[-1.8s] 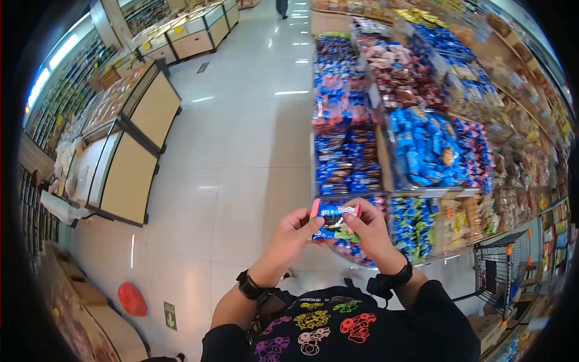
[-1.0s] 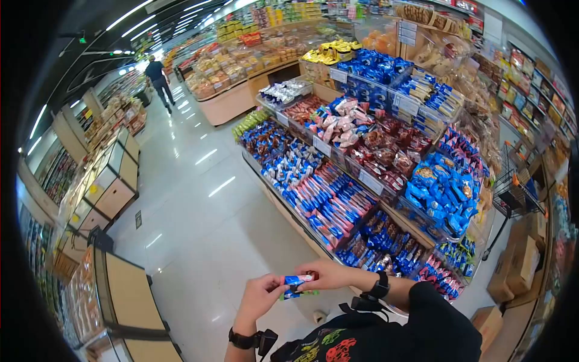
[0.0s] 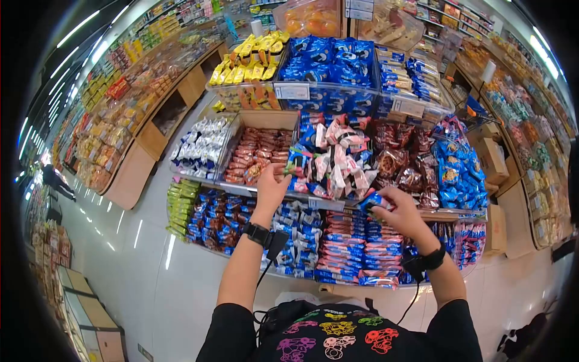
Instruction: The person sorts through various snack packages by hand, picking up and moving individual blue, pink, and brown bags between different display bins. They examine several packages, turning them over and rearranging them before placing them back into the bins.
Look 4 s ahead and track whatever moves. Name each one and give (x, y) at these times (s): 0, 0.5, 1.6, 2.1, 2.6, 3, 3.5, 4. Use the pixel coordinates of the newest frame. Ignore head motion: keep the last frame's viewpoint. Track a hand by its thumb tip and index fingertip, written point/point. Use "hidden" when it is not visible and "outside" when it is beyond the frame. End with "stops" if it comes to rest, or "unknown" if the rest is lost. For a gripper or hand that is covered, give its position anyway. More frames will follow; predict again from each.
blue cookie packet with pink ends: (375, 203) (305, 148) (299, 151) hidden hidden hidden hidden hidden
white and pink snack packet: hidden hidden hidden (323, 145) (313, 201) (283, 179) (314, 184) (316, 194)
left hand: (292, 177)/(283, 169) (295, 167)/(290, 148) (291, 175)/(292, 160) (309, 159)/(307, 145) (308, 207)/(314, 196) (288, 184)/(289, 173) (305, 183)/(308, 178) (305, 182)/(309, 187)
right hand: (375, 211)/(379, 196) (311, 152)/(319, 137) (321, 167)/(307, 159) (327, 134)/(320, 140) (322, 192)/(318, 183) (323, 172)/(316, 150) (324, 188)/(328, 185) (355, 184)/(358, 182)

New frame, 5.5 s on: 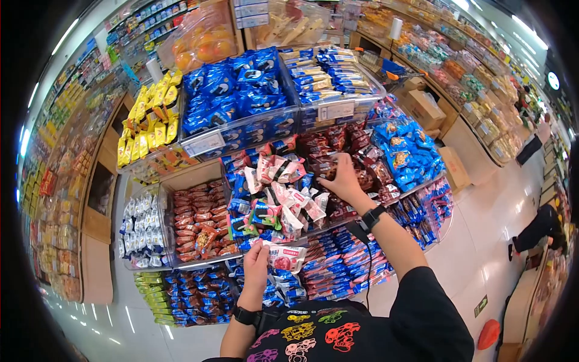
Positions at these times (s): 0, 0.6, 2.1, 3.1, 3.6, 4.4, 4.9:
white and pink snack packet: (285, 259) (297, 259) (317, 261) (338, 254) stops
brown cookie bag: (326, 168) (331, 173) (331, 173) (337, 171) (328, 174) stops
brown cookie bag: (365, 179) (360, 180) (374, 175) (376, 162) (374, 154) (372, 144) (369, 141)
left hand: (267, 244)/(271, 250) (278, 246)/(283, 248) (307, 258)/(306, 254) (374, 177)/(366, 150) (362, 166)/(359, 147) (351, 160)/(357, 149) (353, 162)/(356, 151)
right hand: (321, 179)/(333, 156) (377, 190)/(363, 167) (336, 247)/(337, 227) (377, 174)/(369, 152) (377, 162)/(368, 146) (372, 145)/(369, 138) (372, 143)/(366, 129)

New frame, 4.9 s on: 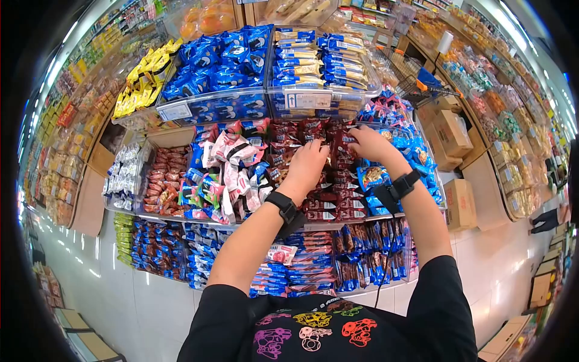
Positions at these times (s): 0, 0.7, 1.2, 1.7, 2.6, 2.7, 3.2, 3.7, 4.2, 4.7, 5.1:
brown cookie bag: (281, 172) (298, 170) (295, 168) hidden hidden hidden (288, 181) (290, 168) (275, 178) stops
brown cookie bag: (346, 145) (320, 158) (321, 152) (291, 174) hidden hidden hidden hidden hidden hidden hidden
white and pink snack packet: hidden hidden hidden (232, 186) (199, 193) (210, 195) (332, 184) (318, 153) (328, 156) (323, 170) (278, 188)
white and pink snack packet: hidden hidden hidden hidden hidden hidden hidden hidden (227, 176) (227, 176) (209, 169)
left hand: (317, 162)/(323, 151) (288, 183)/(292, 161) (283, 178)/(287, 158) (231, 186)/(224, 174) (195, 200)/(192, 191) (203, 200)/(201, 187) (327, 216)/(330, 205) (285, 198)/(286, 183) (245, 195)/(230, 177) (225, 180)/(222, 180) (196, 166)/(194, 166)
right hand: (351, 148)/(350, 131) (327, 165)/(320, 144) (326, 163)/(327, 144) (301, 177)/(299, 163) (284, 186)/(268, 167) (285, 187)/(267, 166) (332, 197)/(333, 178) (330, 152)/(328, 140) (339, 150)/(339, 142) (324, 185)/(324, 154) (290, 203)/(277, 175)

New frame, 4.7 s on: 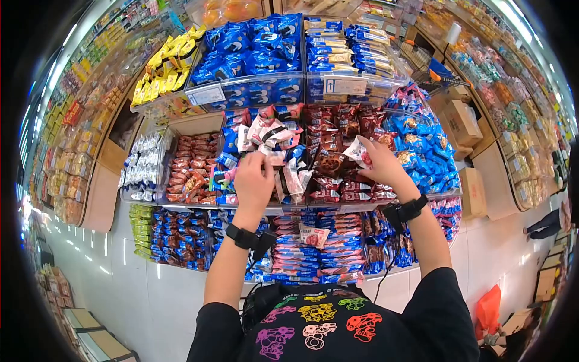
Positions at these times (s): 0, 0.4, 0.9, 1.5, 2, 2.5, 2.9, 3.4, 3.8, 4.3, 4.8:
white and pink snack packet: (359, 152) (320, 169) (328, 167) (333, 176) (324, 177) stops
white and pink snack packet: (269, 158) (250, 151) (301, 182) (364, 170) (351, 136) (350, 142) (356, 138) stops
white and pink snack packet: hidden hidden hidden hidden hidden hidden (284, 172) (325, 170) (361, 141) (365, 148) (362, 148)
blue cookie packet with pink ends: hidden hidden hidden hidden hidden hidden hidden hidden hidden (247, 184) (305, 199)
left hand: (268, 162)/(265, 161) (238, 148)/(235, 148) (285, 172)/(287, 168) (326, 184)/(331, 164) (307, 191)/(296, 162) (275, 195)/(265, 171) (281, 188)/(276, 178) (305, 169)/(308, 161) (269, 202)/(260, 176) (254, 186)/(251, 177) (297, 195)/(297, 188)
right hand: (360, 167)/(361, 137) (331, 183)/(323, 156) (335, 177)/(337, 146) (369, 175)/(373, 163) (343, 149)/(360, 125) (349, 149)/(355, 133) (363, 137)/(368, 126) (325, 171)/(330, 160) (358, 147)/(370, 134) (363, 152)/(379, 130) (306, 211)/(313, 192)

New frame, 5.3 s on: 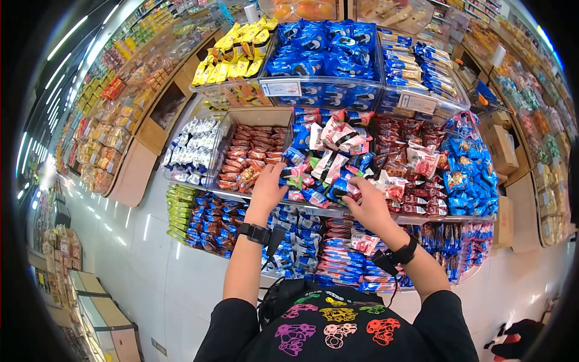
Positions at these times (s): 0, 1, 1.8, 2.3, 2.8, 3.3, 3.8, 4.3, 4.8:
blue cookie packet with green ends: (291, 176) (325, 189) (318, 162) (315, 170) hidden hidden hidden hidden hidden
white and pink snack packet: (329, 167) (329, 167) hidden hidden (357, 165) (446, 195) (440, 178) (428, 176) (434, 175)
white and pink snack packet: (347, 138) (347, 138) (347, 138) (347, 138) (347, 138) (347, 138) (347, 138) (351, 137) (411, 175)
left hand: (285, 188)/(285, 164) (318, 188)/(320, 187) (293, 182)/(290, 161) (306, 196)/(316, 178) (342, 189)/(334, 162) (436, 191)/(440, 169) (429, 175)/(426, 172) (365, 145)/(358, 126) (426, 182)/(419, 175)
right hand: (345, 198)/(350, 182) (349, 197)/(349, 180) (326, 172)/(331, 158) (332, 185)/(323, 160) (367, 156)/(365, 152) (450, 188)/(450, 188) (445, 181)/(447, 172) (440, 167)/(445, 159) (428, 178)/(428, 167)

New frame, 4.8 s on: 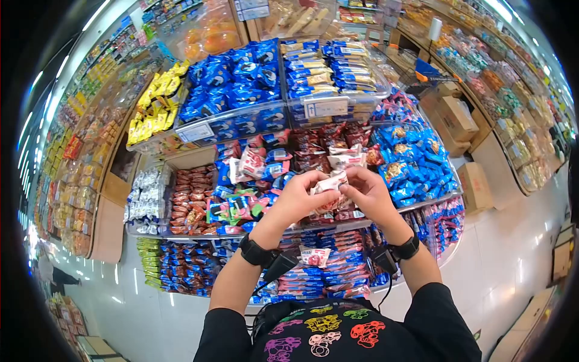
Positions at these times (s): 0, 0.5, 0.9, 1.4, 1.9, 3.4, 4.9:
white and pink snack packet: (329, 185) (369, 209) (365, 194) (351, 186) (328, 180) hidden hidden
left hand: (336, 192)/(331, 185) (357, 213)/(355, 215) (363, 201)/(357, 199) (347, 200)/(344, 185) (245, 158)/(234, 157) (367, 163)/(371, 152) (359, 159)/(356, 145)
right hand: (340, 186)/(340, 174) (383, 195)/(384, 198) (377, 202)/(379, 184) (354, 194)/(356, 181) (316, 183)/(316, 169) (387, 176)/(389, 162) (381, 150)/(380, 137)

